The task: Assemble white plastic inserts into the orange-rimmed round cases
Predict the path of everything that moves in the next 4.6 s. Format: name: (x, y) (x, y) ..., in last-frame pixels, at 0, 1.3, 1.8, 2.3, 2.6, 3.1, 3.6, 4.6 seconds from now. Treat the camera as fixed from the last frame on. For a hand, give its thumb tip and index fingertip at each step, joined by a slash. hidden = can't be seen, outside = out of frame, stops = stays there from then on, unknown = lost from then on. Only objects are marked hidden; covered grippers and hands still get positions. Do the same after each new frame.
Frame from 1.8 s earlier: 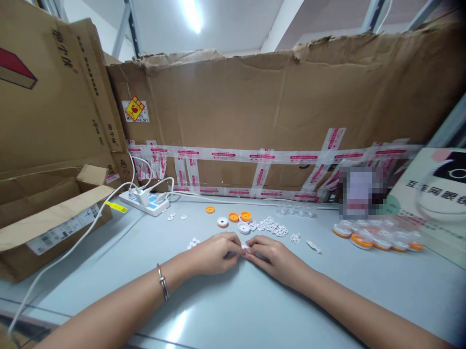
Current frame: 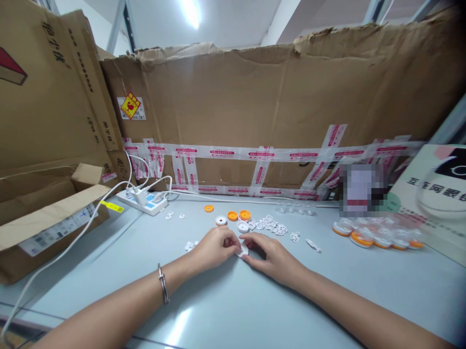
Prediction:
white round gear base: (242, 250) (240, 253) (243, 254) (243, 252) (243, 254) (243, 253) (241, 253) (245, 241)
small white gear: hidden (204, 240) (246, 245) (241, 249) (241, 250) hidden hidden hidden
left hand: (237, 247)/(240, 251) (204, 241)/(206, 245) (250, 244)/(247, 252) (233, 253)/(244, 254) (234, 255)/(242, 256) (235, 256)/(241, 257) (238, 256)/(241, 257) (243, 248)/(247, 238)
right hand: (245, 256)/(238, 242) (248, 248)/(243, 239) (255, 252)/(246, 249) (251, 251)/(243, 253) (250, 253)/(243, 256) (251, 255)/(243, 259) (247, 260)/(244, 259) (248, 248)/(243, 234)

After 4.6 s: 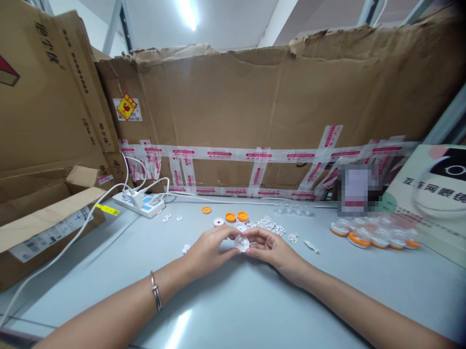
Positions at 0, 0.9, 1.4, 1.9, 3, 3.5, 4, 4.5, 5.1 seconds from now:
white round gear base: (242, 243) (241, 245) (248, 239) (247, 238) (245, 251) (244, 250) (241, 263) stops
orange round case lid: (230, 217) (228, 224) (238, 231) (239, 232) (242, 246) (243, 244) (241, 255) stops
white plastic holder stem: (311, 246) (311, 246) (311, 246) (311, 246) (311, 246) (311, 246) (311, 246) (308, 247) (247, 238)
left hand: (240, 251)/(244, 240) (228, 228)/(228, 228) (237, 232)/(235, 229) (242, 239)/(246, 227) (244, 255)/(248, 245) (248, 254)/(247, 244) (242, 267)/(246, 255) (242, 267)/(246, 255) (244, 243)/(246, 234)
right hand: (245, 251)/(240, 236) (242, 253)/(240, 239) (246, 245)/(245, 233) (247, 243)/(242, 230) (245, 252)/(242, 236) (250, 245)/(246, 237) (290, 216)/(297, 220) (309, 246)/(304, 242) (252, 239)/(255, 238)

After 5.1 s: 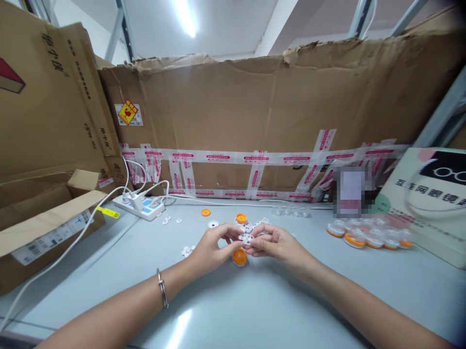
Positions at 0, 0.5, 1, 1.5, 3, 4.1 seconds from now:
white plastic holder stem: (245, 238) (238, 232) (240, 234) (241, 235) (243, 239) (242, 240)
white lattice basket insert: hidden hidden (269, 233) (263, 229) (247, 237) (245, 241)
left hand: (242, 244)/(244, 235) (236, 233)/(236, 236) (236, 235)/(237, 236) (237, 237)/(238, 237) (242, 242)/(238, 245) (243, 247)/(246, 240)
right hand: (250, 239)/(253, 239) (272, 221)/(274, 225) (275, 233)/(272, 238) (267, 232)/(264, 232) (247, 236)/(252, 237) (247, 235)/(241, 236)

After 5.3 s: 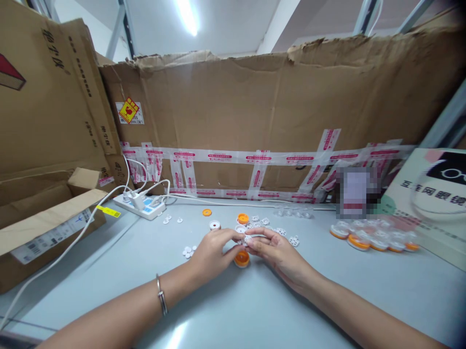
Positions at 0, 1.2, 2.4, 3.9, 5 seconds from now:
right hand: (250, 241)/(246, 234) (245, 244)/(245, 242) (248, 239)/(245, 242) (244, 250)/(243, 241) (248, 254)/(241, 243)

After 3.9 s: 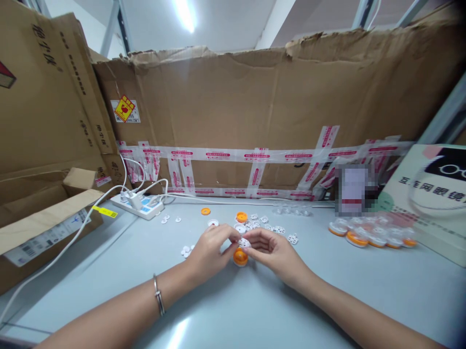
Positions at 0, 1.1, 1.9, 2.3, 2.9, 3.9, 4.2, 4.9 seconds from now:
white lattice basket insert: (245, 243) (247, 245) (246, 245) (246, 247) (248, 249) (262, 244) stops
right hand: (242, 249)/(241, 240) (246, 253)/(239, 242) (246, 251)/(240, 242) (250, 253)/(238, 248) (249, 250)/(236, 249) (256, 245)/(256, 249) (257, 222)/(260, 228) (257, 254)/(262, 253)

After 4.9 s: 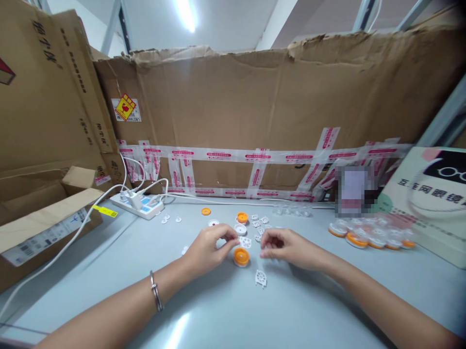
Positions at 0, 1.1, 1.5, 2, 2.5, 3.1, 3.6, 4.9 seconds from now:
white lattice basket insert: hidden (254, 235) (250, 236) (248, 240) (246, 239) (246, 239) (247, 244) (242, 249)
left hand: (238, 240)/(240, 242) (239, 239)/(240, 242) (240, 238)/(242, 243) (239, 238)/(241, 243) (240, 240)/(241, 244) (241, 241)/(242, 246) (242, 242)/(244, 248) (245, 270)/(241, 257)
right hand: (259, 255)/(263, 253) (255, 238)/(254, 232) (253, 239)/(250, 232) (254, 248)/(248, 241) (256, 246)/(248, 241) (253, 246)/(247, 243) (257, 256)/(243, 253) (245, 251)/(241, 255)

